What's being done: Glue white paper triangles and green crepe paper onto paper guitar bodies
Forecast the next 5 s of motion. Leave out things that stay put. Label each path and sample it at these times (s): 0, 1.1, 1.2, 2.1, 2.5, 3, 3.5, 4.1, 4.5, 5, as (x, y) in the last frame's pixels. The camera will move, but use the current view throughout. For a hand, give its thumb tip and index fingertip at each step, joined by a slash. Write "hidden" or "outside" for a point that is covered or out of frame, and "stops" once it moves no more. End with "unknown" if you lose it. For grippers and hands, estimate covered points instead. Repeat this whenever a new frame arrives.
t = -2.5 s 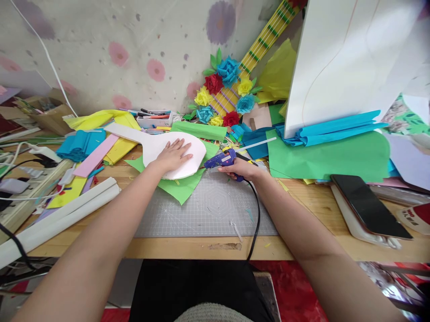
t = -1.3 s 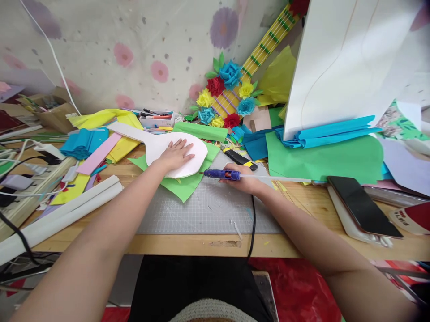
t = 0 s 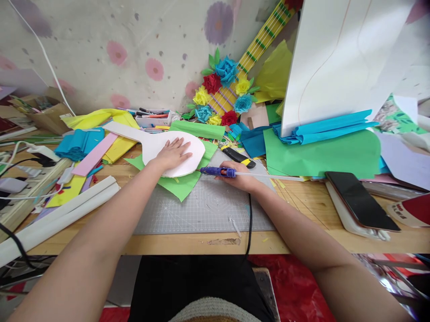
white guitar-shaped cutout: (167, 151) (167, 150) (167, 150) (166, 150) (162, 150) (161, 150) (156, 150) stops
green crepe paper sheet: (179, 182) (179, 182) (179, 182) (161, 180) (178, 179) (179, 178) (173, 176) (170, 179) (146, 185) (147, 186)
blue hot glue gun: (222, 172) (236, 149) (235, 149) (238, 152) stops
left hand: (191, 153)/(189, 143) (191, 155)/(189, 143) (191, 155)/(190, 143) (189, 183)/(189, 158) (174, 189)/(180, 163) (168, 184)/(178, 169) (160, 179)/(168, 170) (154, 186)/(163, 182) (179, 185)/(178, 166) (176, 179)/(182, 175)
right hand: (216, 178)/(220, 175) (230, 156)/(235, 155) (230, 157)/(236, 157) (212, 157)/(208, 156) (209, 160)/(205, 160) (203, 160)/(201, 162) (195, 172)/(194, 167) (191, 166)/(188, 170) (194, 165)/(191, 169) (193, 165)/(192, 169)

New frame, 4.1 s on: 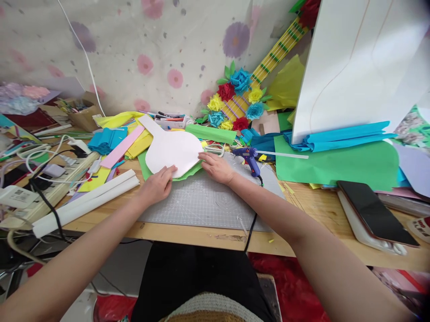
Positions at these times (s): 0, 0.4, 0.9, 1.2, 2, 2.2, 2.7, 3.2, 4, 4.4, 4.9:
green crepe paper sheet: (183, 176) (161, 179) (162, 180) (160, 180) (161, 180) (161, 181) (159, 183) (159, 183) (180, 185) (188, 186) (188, 180)
left hand: (169, 181)/(177, 177) (191, 182)/(191, 165) (189, 176)/(194, 173) (187, 173)/(191, 168) (196, 168)/(192, 161) (196, 169)/(192, 164) (196, 172)/(193, 171) (196, 171)/(193, 171) (180, 170)/(182, 159) (191, 166)/(190, 159) (196, 157)/(196, 155)
right hand: (203, 165)/(199, 169) (205, 165)/(202, 168) (205, 164)/(204, 169) (205, 161)/(204, 165) (205, 161)/(203, 163) (205, 161)/(203, 164) (204, 168)/(200, 163) (206, 165)/(202, 163) (199, 169)/(194, 165) (208, 168)/(207, 168) (211, 164)/(210, 166)

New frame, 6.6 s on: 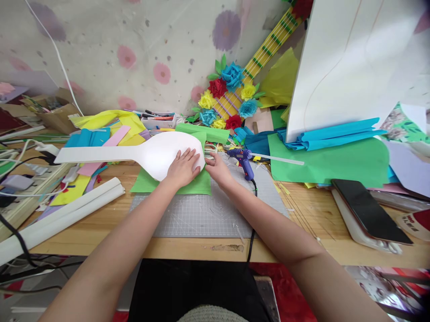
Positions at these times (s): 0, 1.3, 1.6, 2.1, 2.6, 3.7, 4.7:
right hand: (205, 169)/(207, 153) (202, 161)/(210, 140) (203, 154)/(214, 134) (201, 158)/(199, 134) (202, 155)/(207, 132) (206, 169)/(206, 144) (209, 168)/(209, 151)

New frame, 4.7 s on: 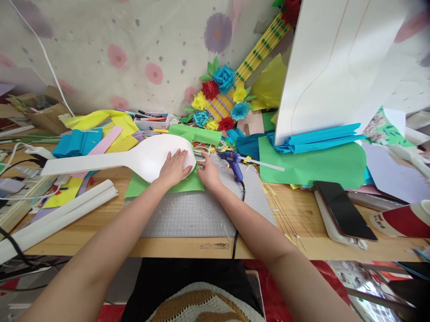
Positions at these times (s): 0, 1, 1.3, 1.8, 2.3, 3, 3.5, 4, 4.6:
blue hot glue gun: (232, 159) (232, 159) (232, 159) (232, 159) (232, 159) (235, 154) (216, 157) stops
left hand: (190, 166)/(187, 152) (190, 166)/(188, 153) (191, 166)/(187, 152) (191, 166)/(188, 153) (178, 156)/(180, 148) (171, 164)/(169, 154) unknown
right hand: (200, 171)/(201, 153) (198, 173)/(200, 152) (201, 173)/(203, 154) (202, 172)/(203, 157) (216, 179)/(222, 182) (226, 160)/(228, 161) (209, 159)/(214, 168) stops

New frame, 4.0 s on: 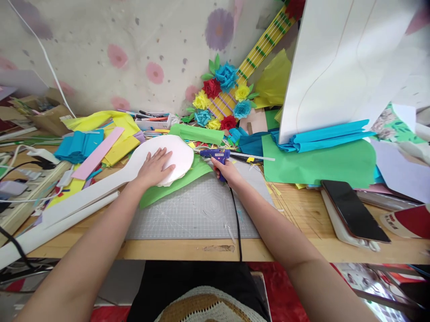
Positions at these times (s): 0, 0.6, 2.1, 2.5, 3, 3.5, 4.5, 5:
blue hot glue gun: (218, 156) (218, 158) (212, 168) (211, 168) (212, 167) (214, 165) (214, 165) (239, 156)
right hand: (211, 158)/(216, 167) (210, 160)/(217, 169) (204, 175)/(216, 181) (204, 176)/(214, 180) (204, 174)/(214, 178) (206, 172)/(216, 177) (206, 173)/(218, 178) (233, 161)/(238, 162)

